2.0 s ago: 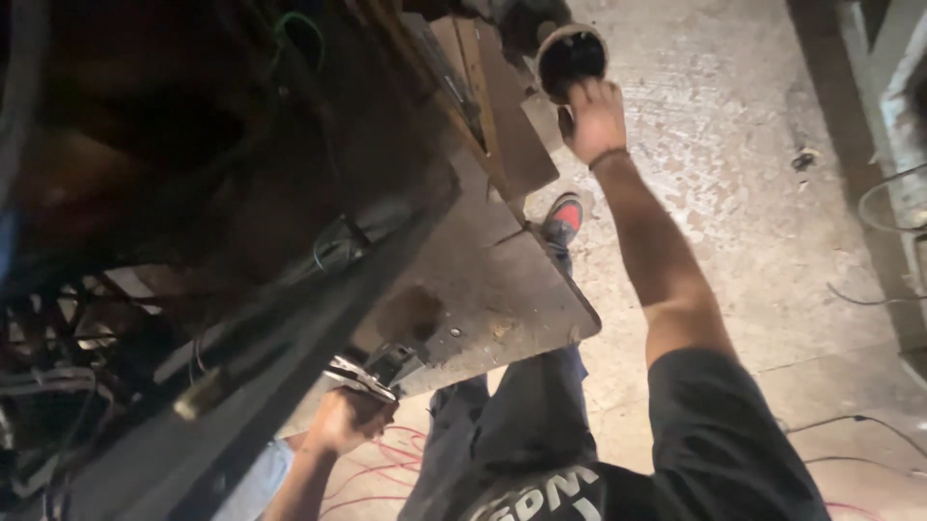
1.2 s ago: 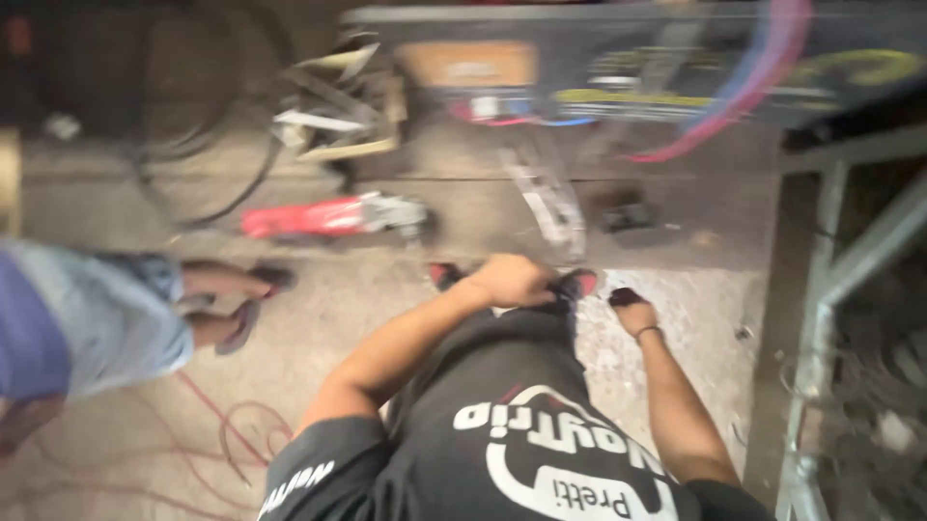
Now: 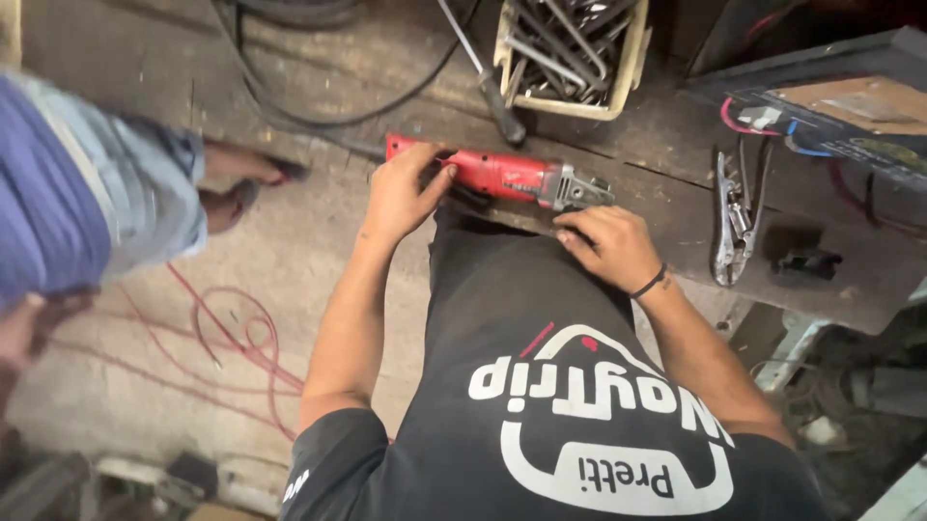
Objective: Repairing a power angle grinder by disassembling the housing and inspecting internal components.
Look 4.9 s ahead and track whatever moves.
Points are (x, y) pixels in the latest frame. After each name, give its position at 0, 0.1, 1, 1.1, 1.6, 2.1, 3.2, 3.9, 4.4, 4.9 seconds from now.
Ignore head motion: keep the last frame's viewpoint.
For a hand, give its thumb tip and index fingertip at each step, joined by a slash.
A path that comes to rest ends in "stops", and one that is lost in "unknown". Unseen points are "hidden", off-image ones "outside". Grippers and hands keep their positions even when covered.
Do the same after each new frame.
red angle grinder: (500, 175) (497, 171) (483, 155) (489, 154) (502, 153) (502, 153) (502, 153) (502, 153) (502, 153) (488, 167)
left hand: (452, 171)/(452, 148) (454, 155)/(456, 130) (483, 82)/(489, 19) (487, 102)/(497, 40) (491, 113)/(518, 46) (536, 93)/(532, 1) (507, 68)/(525, 60) (508, 89)/(524, 63) (474, 93)/(480, 39) (437, 130)/(444, 103)
right hand: (561, 232)/(559, 221) (545, 224)/(544, 214) (551, 152)/(556, 151) (547, 130)/(554, 124) (575, 41)/(595, 22) (526, 73)/(557, 26) (587, 35)/(578, 15) (575, 31)/(589, 21) unknown

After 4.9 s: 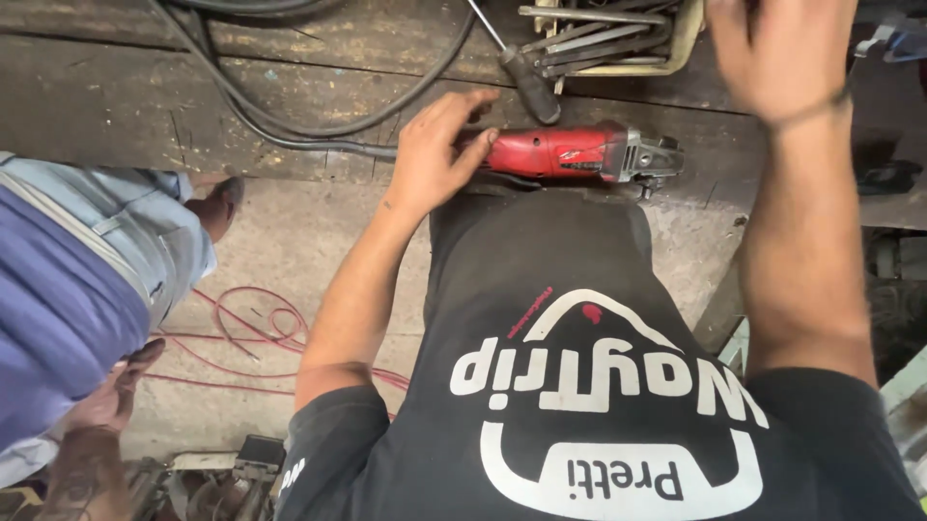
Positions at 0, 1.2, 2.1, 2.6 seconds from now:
left hand: (491, 129)/(493, 94) (526, 155)/(541, 133) (535, 152)/(549, 132) (539, 145)/(546, 132)

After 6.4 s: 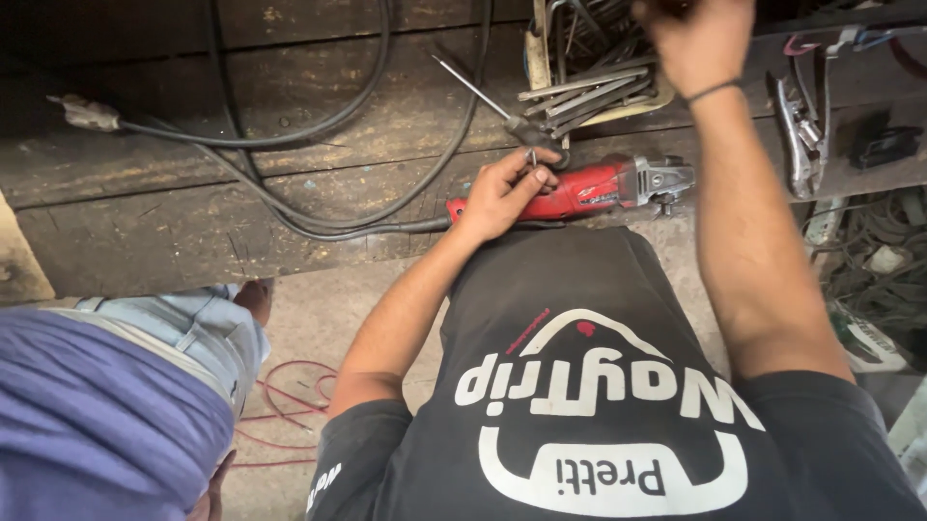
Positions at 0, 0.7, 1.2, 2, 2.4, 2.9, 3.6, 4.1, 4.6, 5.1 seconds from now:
small silver hex key: (533, 159) (546, 202) (533, 182) (535, 170) (534, 170) hidden hidden hidden (557, 174) hidden
thin dark hex key: hidden (586, 231) (589, 210) (574, 194) (572, 192) (555, 191) (553, 188) (586, 200) (575, 155) (573, 147)
left hand: (543, 172)/(554, 159) (568, 223)/(567, 220) (561, 205)/(559, 193) (541, 183)/(554, 177) (538, 184)/(552, 176) (551, 199)/(560, 189) (548, 200)/(547, 194) (577, 208)/(577, 202) (560, 182)/(571, 176) (564, 176)/(571, 171)

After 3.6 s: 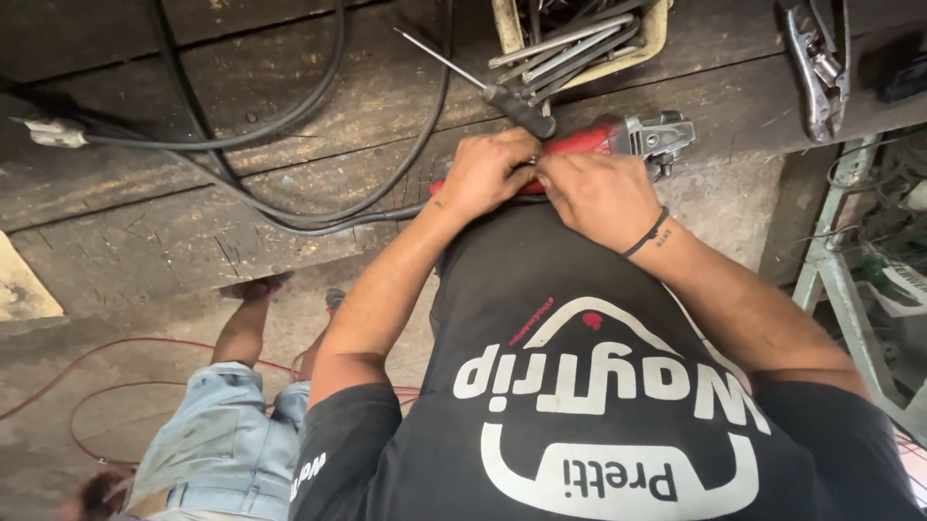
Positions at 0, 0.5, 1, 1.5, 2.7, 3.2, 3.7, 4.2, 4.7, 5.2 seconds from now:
red angle grinder: (568, 153) (575, 162) (565, 162) (565, 161) (552, 170) (552, 170) (569, 162) stops
small silver hex key: hidden hidden (537, 146) hidden (432, 63) (376, 103) stops
thin dark hex key: (533, 162) (567, 173) (551, 125) (548, 116) hidden (382, 85) stops
brownish steel hex key: hidden hidden hidden hidden (576, 167) (585, 192) (573, 180) (562, 199) stops
left hand: (535, 173)/(533, 166) (561, 180)/(562, 173) (542, 154)/(554, 146) (545, 148)/(554, 141) (423, 81)/(420, 67) (470, 134)/(479, 104) (560, 177)/(565, 163) (555, 217)/(551, 140) (567, 201)/(551, 137) (555, 207)/(550, 136)
right hand: (541, 186)/(551, 178) (542, 19)/(531, 7) (529, 14)/outside (549, 3)/outside (585, 172)/(600, 167) (582, 152)/(585, 136) (586, 196)/(576, 204) (574, 215)/(569, 217) (565, 214)/(560, 222) (549, 218)/(541, 225)

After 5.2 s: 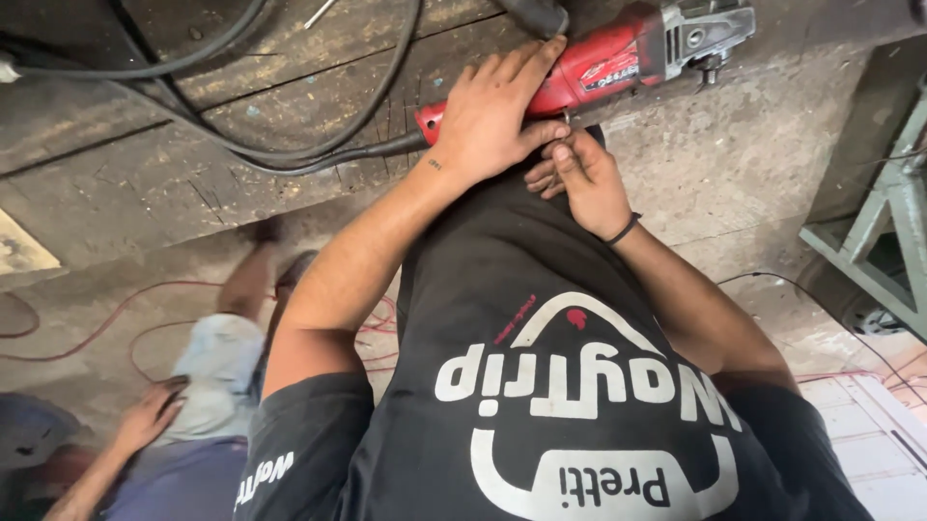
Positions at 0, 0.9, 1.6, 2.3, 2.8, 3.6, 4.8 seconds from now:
brownish steel hex key: (566, 120) (568, 125) hidden hidden (584, 113) (569, 117) (448, 114)
left hand: (565, 132)/(557, 38) (568, 129)/(562, 52) (561, 110)/(557, 108) (563, 112)/(552, 120) (562, 112)/(552, 113) (439, 166)/(431, 97) (454, 147)/(427, 91)
right hand: (558, 147)/(549, 155) (583, 143)/(574, 151) (590, 133)/(594, 140) (583, 143)/(589, 147) (589, 119)/(612, 113) (567, 126)/(573, 112) (439, 126)/(442, 117)

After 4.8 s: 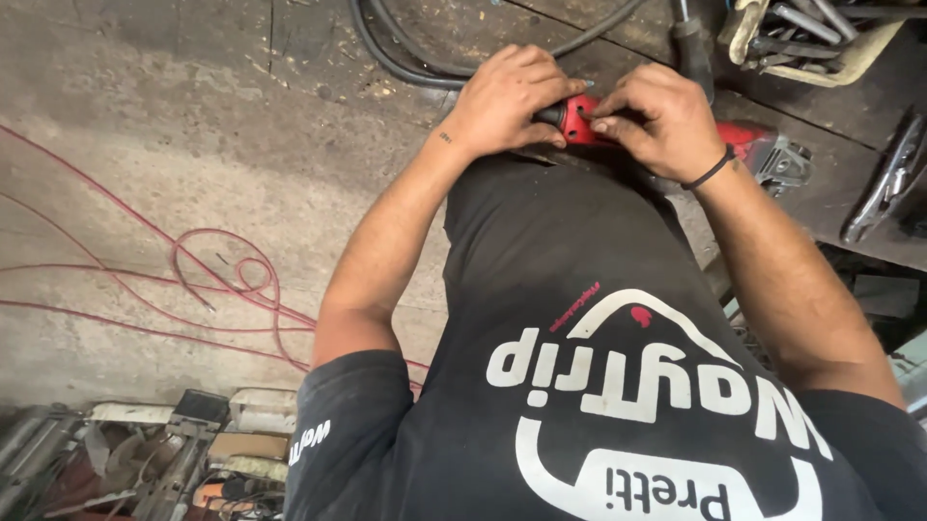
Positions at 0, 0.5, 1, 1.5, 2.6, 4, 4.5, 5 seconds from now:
red angle grinder: (681, 137) (692, 139) (693, 142) (728, 139) (736, 138) (681, 154) stops
small silver hex key: outside outside outside outside outside (577, 122) (575, 120) (583, 118)
brownish steel hex key: (587, 116) (582, 112) (595, 111) (611, 111) outside hidden hidden hidden
left hand: (567, 146)/(579, 86) (570, 145)/(579, 84) (572, 144)/(575, 87) (607, 122)/(612, 107) outside (534, 127)/(539, 111) (560, 129)/(568, 110) (569, 123)/(570, 110)
right hand: (591, 120)/(598, 114) (585, 117)/(593, 111) (589, 105)/(590, 101) (624, 112)/(632, 94) (626, 97)/(620, 91) (583, 124)/(581, 117) (583, 124)/(585, 113) (588, 122)/(590, 110)

